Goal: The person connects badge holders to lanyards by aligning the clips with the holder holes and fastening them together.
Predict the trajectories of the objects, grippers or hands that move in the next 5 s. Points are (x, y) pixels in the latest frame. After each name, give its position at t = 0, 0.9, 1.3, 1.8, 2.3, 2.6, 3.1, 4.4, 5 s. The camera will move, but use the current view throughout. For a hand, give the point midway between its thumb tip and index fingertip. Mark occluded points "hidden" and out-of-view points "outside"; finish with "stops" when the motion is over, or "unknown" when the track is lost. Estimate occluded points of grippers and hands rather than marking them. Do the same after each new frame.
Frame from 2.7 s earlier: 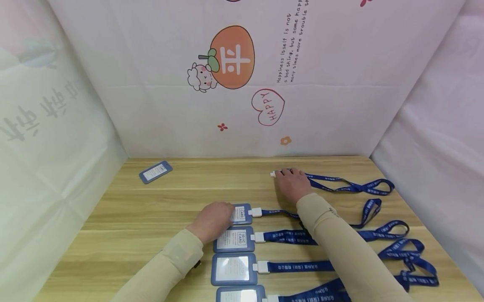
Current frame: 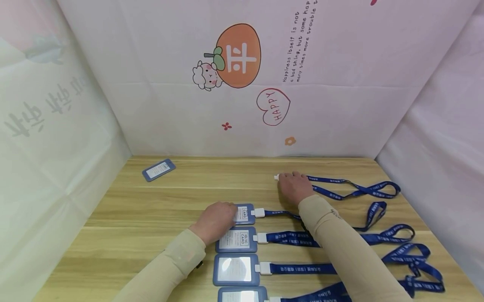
blue lanyard with white clip: (340, 181) (339, 187) (338, 189) (335, 193) (333, 194) (332, 194) (330, 195) stops
left hand: (240, 218) (240, 218) (239, 218) (240, 218) (240, 219) (240, 218) (240, 218) (240, 216) (213, 193)
right hand: (288, 180) (286, 186) (285, 186) (281, 192) (278, 194) (277, 195) (274, 196) (269, 198) (269, 199)

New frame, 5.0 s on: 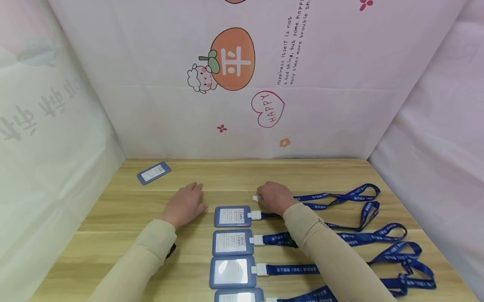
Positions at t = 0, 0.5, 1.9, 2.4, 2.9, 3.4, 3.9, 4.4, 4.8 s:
blue badge holder: (154, 173) (154, 173) (158, 172) (167, 175) (180, 178) (189, 180) (192, 181) stops
left hand: (208, 195) (185, 184) (176, 187) (182, 186) (192, 189) (200, 191) (203, 191) stops

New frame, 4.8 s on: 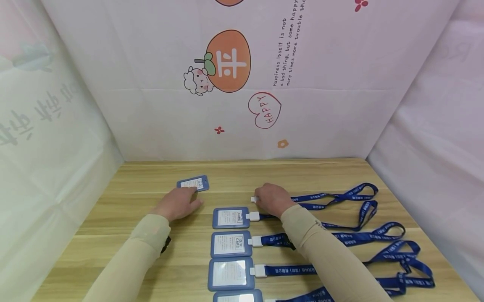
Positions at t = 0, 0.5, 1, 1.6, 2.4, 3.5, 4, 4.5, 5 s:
blue badge holder: (193, 184) (195, 185) (197, 186) (200, 187) (204, 188) (212, 189) (214, 190) stops
left hand: (204, 195) (207, 196) (209, 198) (212, 199) (215, 199) (223, 202) (226, 204) stops

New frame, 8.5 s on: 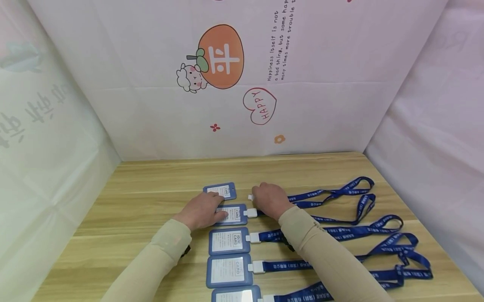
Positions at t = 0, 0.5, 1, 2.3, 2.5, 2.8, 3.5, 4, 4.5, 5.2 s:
blue badge holder: (220, 191) (220, 193) (220, 193) (226, 194) (228, 194) (229, 194) stops
left hand: (230, 207) (230, 208) (230, 208) (237, 208) (238, 209) (240, 210) (241, 211) (242, 214) stops

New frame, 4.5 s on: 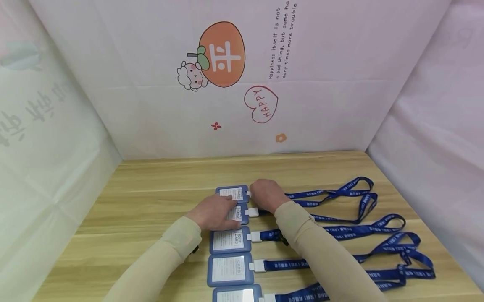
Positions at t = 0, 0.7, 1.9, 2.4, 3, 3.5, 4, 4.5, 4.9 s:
right hand: (260, 196) (258, 194) (257, 194) (261, 195) (272, 196) (286, 195) (300, 190) (311, 190) (317, 191)

